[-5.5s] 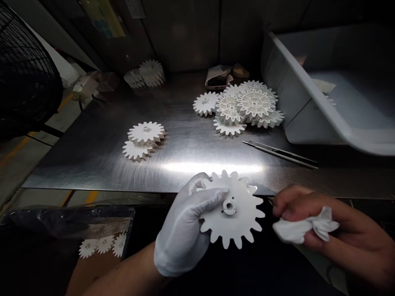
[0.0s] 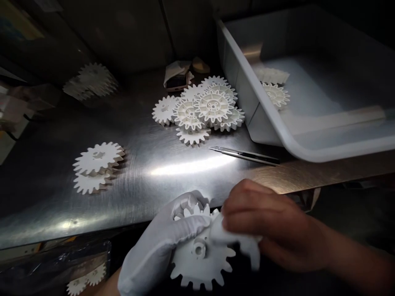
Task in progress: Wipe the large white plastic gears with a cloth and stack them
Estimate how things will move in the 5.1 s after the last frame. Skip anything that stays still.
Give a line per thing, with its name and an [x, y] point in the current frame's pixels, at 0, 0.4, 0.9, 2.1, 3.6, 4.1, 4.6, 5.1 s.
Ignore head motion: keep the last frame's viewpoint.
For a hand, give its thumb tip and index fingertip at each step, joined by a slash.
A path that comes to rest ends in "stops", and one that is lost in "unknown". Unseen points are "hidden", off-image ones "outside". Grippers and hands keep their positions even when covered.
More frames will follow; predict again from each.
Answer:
large white plastic gear: [201, 248] [135, 184] hidden [115, 172] stops
large white plastic gear: [167, 109] [167, 109] [167, 109] [196, 242] hidden hidden [196, 240] [200, 245]
crumpled white cloth: [236, 238] [243, 183] [239, 185] [235, 250] [254, 241] [249, 213] [249, 237] [253, 219]
left hand: [210, 216]/[208, 218] [132, 170]/[123, 154] [155, 150]/[140, 129] [199, 225]/[205, 202] unknown
right hand: [249, 225]/[225, 225] [241, 188]/[234, 178] [240, 188]/[232, 181] [243, 269]/[232, 246] [263, 242]/[247, 234] [257, 219]/[238, 215] [259, 242]/[238, 231] [259, 222]/[241, 215]

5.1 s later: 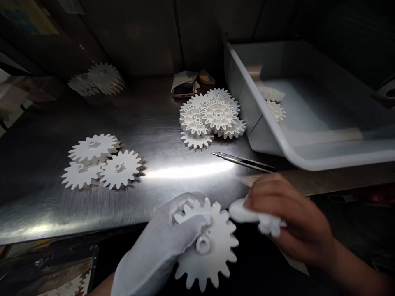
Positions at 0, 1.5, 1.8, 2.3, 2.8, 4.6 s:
large white plastic gear: [204, 244] [224, 282] [224, 279] [226, 285] [226, 291] [210, 283]
crumpled white cloth: [257, 218] [262, 214] [265, 209] [268, 218] [245, 215] [261, 221]
left hand: [215, 215]/[212, 216] [245, 263]/[244, 249] [245, 257]/[234, 252] [247, 270]/[235, 269] [249, 273]/[238, 273] [238, 262]/[222, 251]
right hand: [261, 222]/[246, 214] [258, 220]/[253, 215] [262, 217]/[255, 210] [273, 218]/[256, 215] [259, 223]/[242, 223] [260, 227]/[253, 220]

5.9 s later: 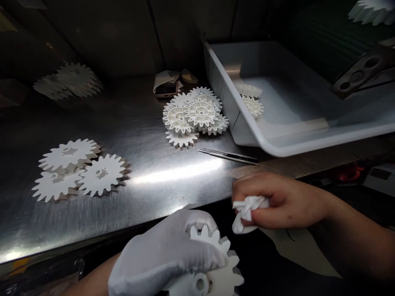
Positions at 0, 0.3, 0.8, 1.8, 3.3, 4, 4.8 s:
large white plastic gear: [201, 279] [198, 278] [199, 278] [205, 285] [203, 290] [204, 289] [207, 290]
crumpled white cloth: [248, 212] [246, 223] [250, 217] [242, 229] [236, 223] [243, 224] [250, 213]
left hand: [231, 262]/[221, 256] [227, 258]/[214, 253] [225, 260]/[215, 248] [229, 262]/[213, 265] [223, 273]/[216, 261] [228, 272]/[220, 262] [226, 275]/[220, 262]
right hand: [247, 221]/[247, 221] [243, 238]/[239, 222] [250, 234]/[241, 215] [249, 236]/[232, 226] [238, 230]/[231, 230] [242, 230]/[238, 226] [246, 223]/[242, 217]

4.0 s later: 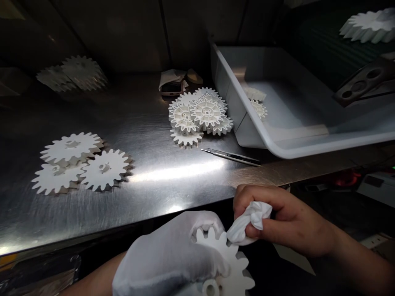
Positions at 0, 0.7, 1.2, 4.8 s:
crumpled white cloth: [249, 221] [256, 210] [258, 208] [238, 218]
left hand: [235, 266]/[225, 258] [234, 270]/[226, 257] [227, 255]/[221, 244] unknown
right hand: [248, 227]/[244, 223] [253, 220]/[248, 214] [253, 218]/[244, 211] [245, 220]/[238, 221]

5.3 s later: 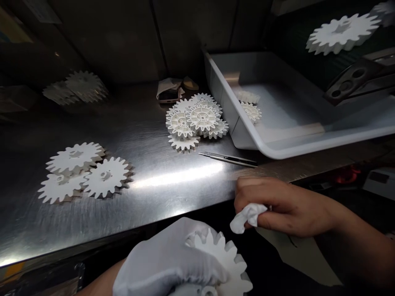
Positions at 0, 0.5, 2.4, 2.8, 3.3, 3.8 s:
large white plastic gear: [209, 286] [210, 289] [214, 288] [221, 293] [215, 289] [97, 165]
crumpled white cloth: [248, 217] [253, 212] [252, 208] [247, 227] [256, 213] [231, 179]
left hand: [232, 277]/[212, 279] [234, 274]/[212, 277] [236, 280]/[214, 278] [244, 285]/[235, 272] [240, 288]/[223, 273] [95, 141]/[103, 148]
right hand: [249, 220]/[243, 224] [251, 220]/[242, 219] [251, 217]/[243, 210] [251, 245]/[241, 239] [249, 219]/[241, 216] [228, 182]/[225, 180]

